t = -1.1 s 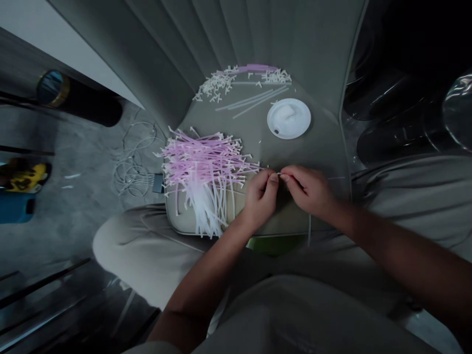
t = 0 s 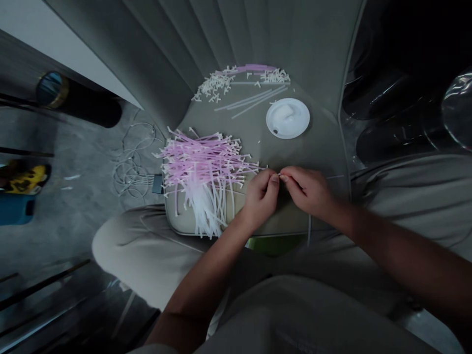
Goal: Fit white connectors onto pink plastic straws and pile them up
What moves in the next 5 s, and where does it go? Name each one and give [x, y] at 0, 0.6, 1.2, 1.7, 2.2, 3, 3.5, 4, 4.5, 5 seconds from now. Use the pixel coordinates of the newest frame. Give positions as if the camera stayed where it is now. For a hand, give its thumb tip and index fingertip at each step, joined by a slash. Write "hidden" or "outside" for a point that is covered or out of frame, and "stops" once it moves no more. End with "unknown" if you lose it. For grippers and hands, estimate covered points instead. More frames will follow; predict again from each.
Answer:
pink straw with clear tube branches: [309, 224] [309, 224] [309, 221] [309, 222] [320, 219] [317, 212] [314, 214] [314, 217] stops
small white connector: [278, 175] [278, 175] [277, 178] hidden hidden [281, 180] [273, 180] [275, 184] hidden hidden
left hand: [278, 174]/[275, 190] [279, 175]/[275, 190] [277, 177]/[272, 194] [277, 183]/[271, 197] [284, 193]/[279, 199] [281, 182]/[277, 188] [266, 140]/[281, 146] [285, 138]/[314, 159] [285, 143]/[315, 166] [286, 144]/[315, 166]
right hand: [283, 179]/[278, 183] [283, 179]/[279, 185] [282, 181]/[278, 187] [281, 186]/[278, 192] [288, 190]/[292, 199] [282, 180]/[280, 188] [279, 181]/[275, 188] [278, 184]/[272, 189] [279, 186]/[273, 191] [280, 186]/[274, 193]

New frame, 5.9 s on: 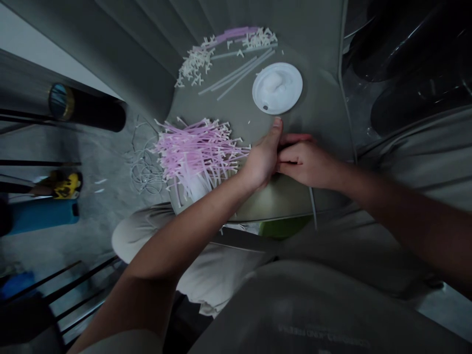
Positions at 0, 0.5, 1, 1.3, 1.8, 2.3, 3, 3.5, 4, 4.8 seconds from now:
pink straw with clear tube branches: [312, 198] [311, 196] [310, 196] [312, 199] [313, 200] [313, 200] [315, 198] [313, 198] [314, 203] [300, 199]
small white connector: hidden hidden [268, 167] [270, 166] hidden hidden hidden [267, 156] [263, 160] [255, 165]
left hand: [280, 118]/[312, 134] [285, 112]/[316, 138] [268, 110]/[307, 134] [271, 110]/[309, 134] [271, 111]/[308, 138] [277, 111]/[306, 142] [277, 109]/[303, 140] [268, 156]/[267, 148] [261, 166]/[263, 160] [255, 171]/[259, 170]
right hand: [277, 166]/[282, 176] [276, 165]/[273, 173] [274, 165]/[271, 172] [275, 165]/[272, 174] [278, 164]/[280, 177] [279, 164]/[284, 177] [278, 164]/[282, 177] [271, 165]/[267, 168] [271, 165]/[268, 164] [264, 163]/[260, 159]

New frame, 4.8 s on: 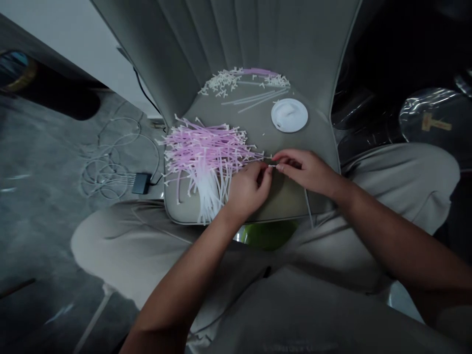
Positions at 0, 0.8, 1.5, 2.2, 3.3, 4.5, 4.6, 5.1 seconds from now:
pink straw with clear tube branches: [306, 196] [304, 177] [297, 173] [308, 210] [303, 204] [306, 212] stops
small white connector: [269, 166] hidden hidden [267, 168] [268, 173] [267, 178] stops
left hand: [271, 170]/[270, 172] [279, 184]/[276, 195] [278, 196]/[275, 202] [265, 176]/[265, 168] [266, 179]/[268, 170] [268, 181]/[266, 188] stops
right hand: [279, 165]/[273, 163] [327, 129]/[319, 138] [298, 173]/[294, 168] [278, 170]/[275, 170] [272, 178]/[275, 185] [273, 179]/[278, 189] stops

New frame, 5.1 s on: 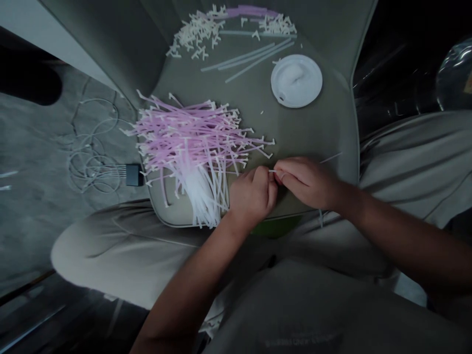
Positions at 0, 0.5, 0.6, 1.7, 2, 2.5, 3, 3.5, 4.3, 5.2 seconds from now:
pink straw with clear tube branches: [320, 214] [320, 213] [320, 214] [318, 213] [319, 212] [318, 208] [318, 205] [318, 206] [314, 202] [317, 207]
left hand: [271, 175]/[269, 182] [272, 177]/[269, 185] [272, 177]/[269, 184] [270, 175]/[269, 182] [268, 173]/[269, 180] [269, 172]/[268, 180] [271, 168]/[270, 181] stops
right hand: [277, 173]/[285, 185] [276, 174]/[287, 185] [276, 174]/[287, 185] [278, 174]/[279, 173] [276, 170]/[277, 170] [275, 168]/[275, 170] [276, 163]/[276, 165] stops

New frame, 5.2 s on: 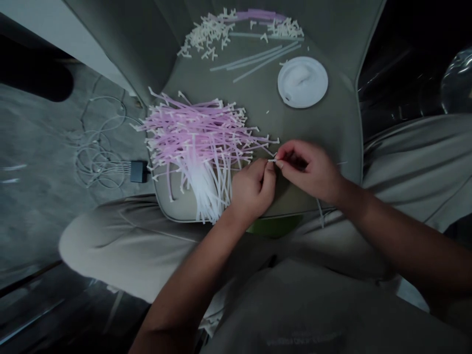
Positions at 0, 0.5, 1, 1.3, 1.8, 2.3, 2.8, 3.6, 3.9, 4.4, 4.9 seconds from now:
pink straw with clear tube branches: [319, 205] [319, 207] [318, 204] [317, 204] [317, 203] [318, 204] [316, 203] [316, 202] [314, 199] [312, 188] [312, 176]
left hand: [273, 164]/[270, 180] [272, 164]/[269, 181] [272, 164]/[270, 180] [273, 164]/[270, 180] [276, 164]/[273, 178] [275, 164]/[273, 180] [276, 161]/[273, 177] [277, 162]/[274, 177] [276, 159]/[273, 174] [274, 157]/[278, 164] [266, 169]/[264, 190]
right hand: [278, 164]/[278, 163] [282, 165]/[279, 166] [280, 166]/[278, 167] [280, 165]/[278, 165] [282, 166]/[279, 164] [283, 166]/[282, 163] [282, 163]/[280, 161] [282, 164]/[280, 162] [281, 162]/[280, 160] [289, 151]/[285, 150] [311, 140]/[301, 143]

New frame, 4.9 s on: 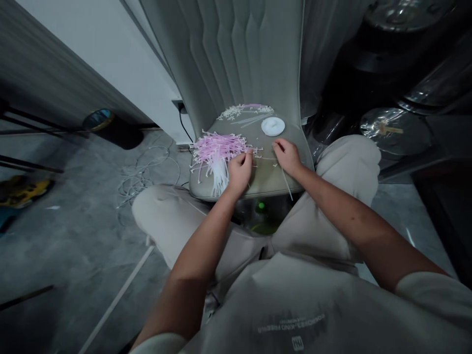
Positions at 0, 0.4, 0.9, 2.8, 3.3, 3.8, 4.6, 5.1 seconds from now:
pink straw with clear tube branches: [280, 165] [281, 162] [281, 162] [280, 134] [278, 138] [276, 140] [263, 155] [266, 156]
small white connector: hidden hidden hidden [261, 143] [251, 134] [251, 138] [252, 143] [257, 149]
left hand: [250, 150]/[251, 166] [253, 158]/[256, 157] [277, 167]/[275, 167] [260, 143]/[263, 141] [249, 134]/[253, 135] [250, 139]/[251, 138] [252, 143]/[253, 141] [256, 149]/[257, 148]
right hand: [274, 144]/[271, 148] [289, 139]/[283, 142] [291, 142]/[286, 138] [294, 119]/[294, 116] unknown

